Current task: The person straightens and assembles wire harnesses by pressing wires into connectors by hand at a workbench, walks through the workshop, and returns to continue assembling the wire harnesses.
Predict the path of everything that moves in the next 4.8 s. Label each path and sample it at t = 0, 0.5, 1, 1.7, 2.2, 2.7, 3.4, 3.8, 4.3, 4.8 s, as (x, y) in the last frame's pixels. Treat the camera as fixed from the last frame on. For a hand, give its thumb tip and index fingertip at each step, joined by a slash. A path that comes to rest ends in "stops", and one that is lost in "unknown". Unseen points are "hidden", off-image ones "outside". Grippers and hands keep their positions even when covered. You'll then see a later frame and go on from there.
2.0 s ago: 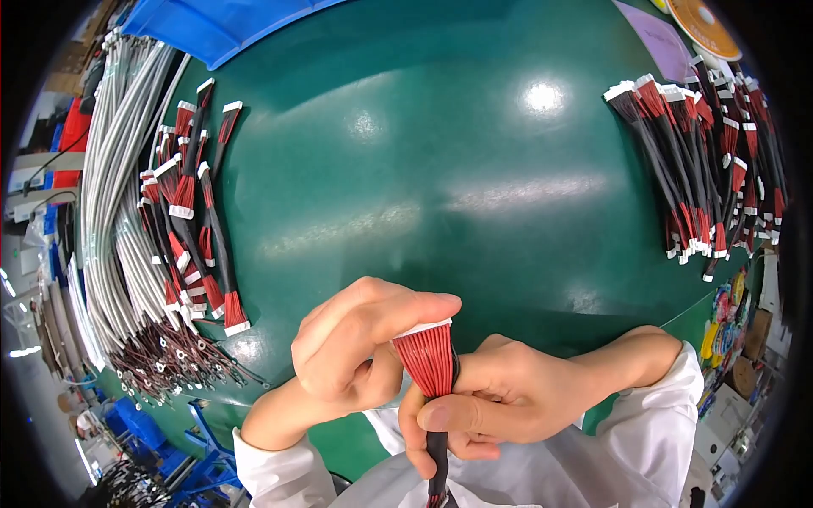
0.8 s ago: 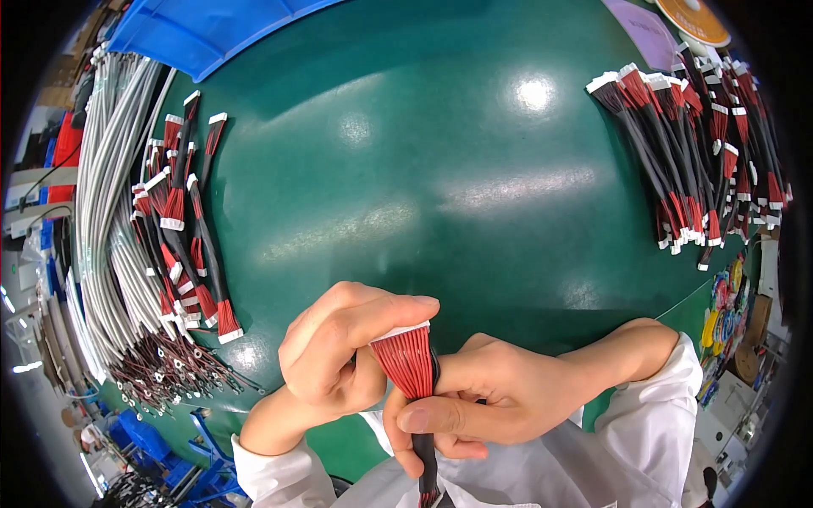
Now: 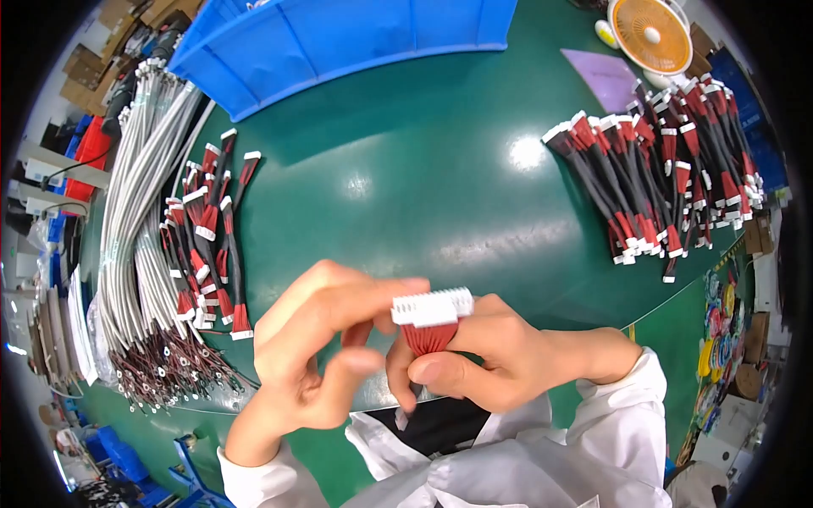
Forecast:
red and black wire harness with white connectors: (428, 345) (422, 379) (421, 379) (427, 383) (423, 378) (427, 380) (442, 359) (443, 349) (440, 354) (392, 328)
red and black wire harness with white connectors: (235, 267) (235, 267) (235, 267) (235, 267) (235, 267) (235, 267) (235, 267) (231, 256) (310, 246) (345, 235)
left hand: (387, 331)/(401, 278) (407, 404)/(434, 403) (393, 399)/(430, 399) (404, 402)/(446, 405) (393, 395)/(429, 401) (403, 390)/(431, 400) (417, 385)/(406, 365) (246, 276)/(225, 278) (309, 262)/(291, 267) (354, 220)/(365, 208)
right hand: (418, 381)/(406, 376) (409, 370)/(403, 363) (417, 361)/(411, 362) (414, 372)/(406, 369) (416, 366)/(411, 361) unknown

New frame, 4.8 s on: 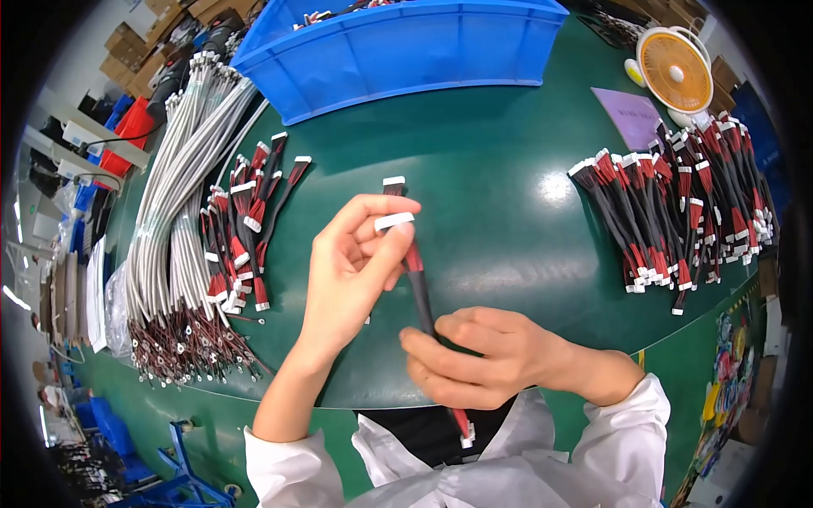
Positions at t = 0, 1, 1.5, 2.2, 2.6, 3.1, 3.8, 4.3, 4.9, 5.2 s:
red and black wire harness with white connectors: (427, 320) (443, 353) (450, 356) (450, 365) (454, 365) (462, 364) (450, 371) (450, 373) (473, 349) (450, 338)
left hand: (405, 224)/(414, 216) (449, 321)/(423, 275) (456, 330)/(420, 285) (445, 327)/(455, 293) (448, 325)/(460, 294) (415, 290)/(453, 256) (460, 315)/(455, 287) (449, 315)/(462, 294) (439, 305)/(449, 270) (434, 305)/(437, 286)
right hand: (435, 346)/(430, 360) (436, 359)/(431, 372) (445, 365)/(442, 377) (438, 379)/(448, 390) (440, 383)/(451, 391) (456, 342)/(457, 390) (447, 383)/(447, 402) (444, 391)/(447, 410) (466, 334)/(468, 381) (436, 347)/(441, 367)

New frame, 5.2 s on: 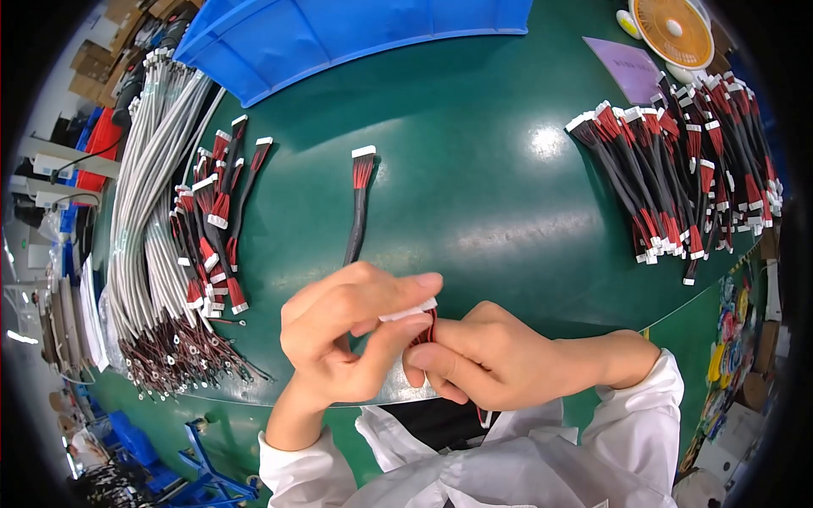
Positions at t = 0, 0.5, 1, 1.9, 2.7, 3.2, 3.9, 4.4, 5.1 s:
red and black wire harness with white connectors: (434, 345) (436, 376) (451, 375) (447, 379) (457, 371) (452, 383) (444, 391) (431, 417) (404, 481)
left hand: (412, 307)/(411, 287) (431, 336)/(395, 285) (450, 354)/(406, 300) (441, 348)/(429, 316) (399, 304)/(412, 267) (386, 296)/(410, 275) (390, 321)/(425, 298) (392, 349)/(409, 343) (399, 413)/(370, 420)
right hand: (418, 357)/(429, 373) (429, 363)/(424, 387) (443, 377)/(433, 389) (432, 398)/(428, 393) (443, 354)/(452, 392) (445, 367)/(444, 413) (439, 415)/(444, 420) (436, 435)/(439, 443) (394, 492)/(411, 497)

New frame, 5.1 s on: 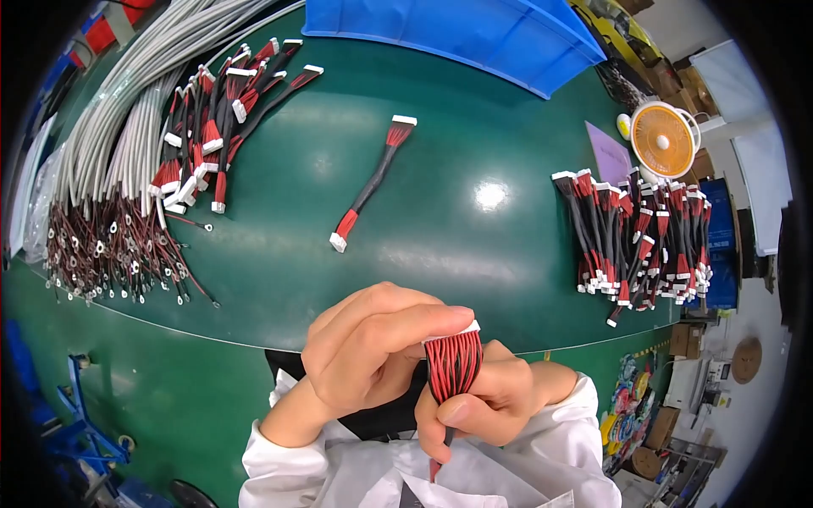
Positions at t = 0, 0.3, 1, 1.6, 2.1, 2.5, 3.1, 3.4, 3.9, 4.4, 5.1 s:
red and black wire harness with white connectors: (450, 396) (453, 397) (494, 390) (522, 412) (522, 418) (549, 432) (545, 445) (547, 446) (552, 439) (548, 436) (530, 436)
left hand: (436, 328)/(455, 302) (439, 357)/(451, 343) (474, 360)/(509, 353) (524, 383)/(544, 377) (523, 394)/(550, 391) (574, 414)/(598, 399) (583, 445)/(599, 418) (581, 442)/(595, 421) (571, 426)/(598, 419) (574, 426)/(590, 404) (554, 412)/(583, 403)
right hand: (437, 412)/(438, 428) (421, 431)/(435, 436) (480, 411)/(488, 427) (487, 427)/(510, 437) (488, 433)/(507, 435) (529, 434)/(544, 435) (532, 444)/(550, 442) (528, 450)/(562, 443) (531, 444)/(547, 444) (524, 448)/(545, 455) (510, 433)/(522, 433)

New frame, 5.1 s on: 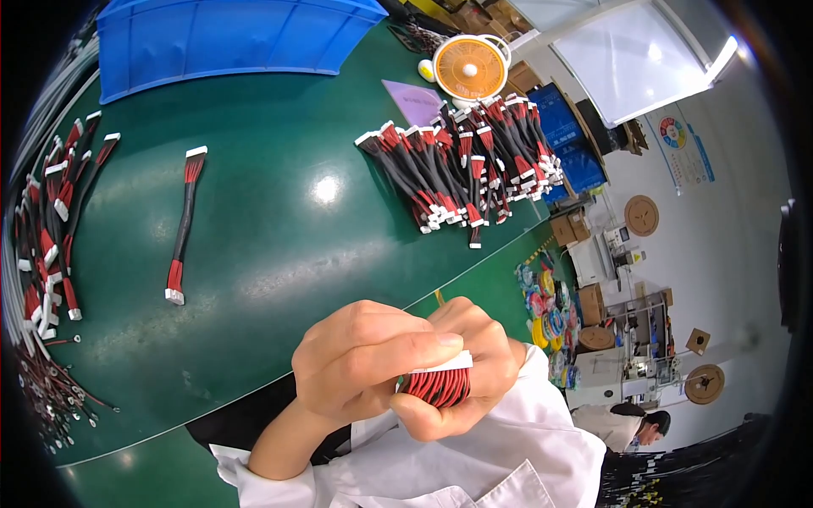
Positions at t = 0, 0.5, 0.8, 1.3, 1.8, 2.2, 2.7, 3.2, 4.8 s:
red and black wire harness with white connectors: (437, 384) (435, 381) (434, 383) (432, 387) (350, 318) (329, 94) outside (375, 37) hidden
left hand: (426, 354)/(442, 332) (431, 350)/(441, 330) (428, 349)/(438, 328) (456, 372)/(428, 342) (293, 286)/(270, 250) (214, 306)/(191, 266) (262, 323)/(255, 287) (268, 312)/(260, 284) unknown
right hand: (394, 394)/(407, 388) (389, 393)/(401, 387) (388, 394)/(399, 388) (388, 396)/(405, 388) (340, 338)/(331, 335) (327, 33)/(297, 47) outside outside/(414, 7) unknown

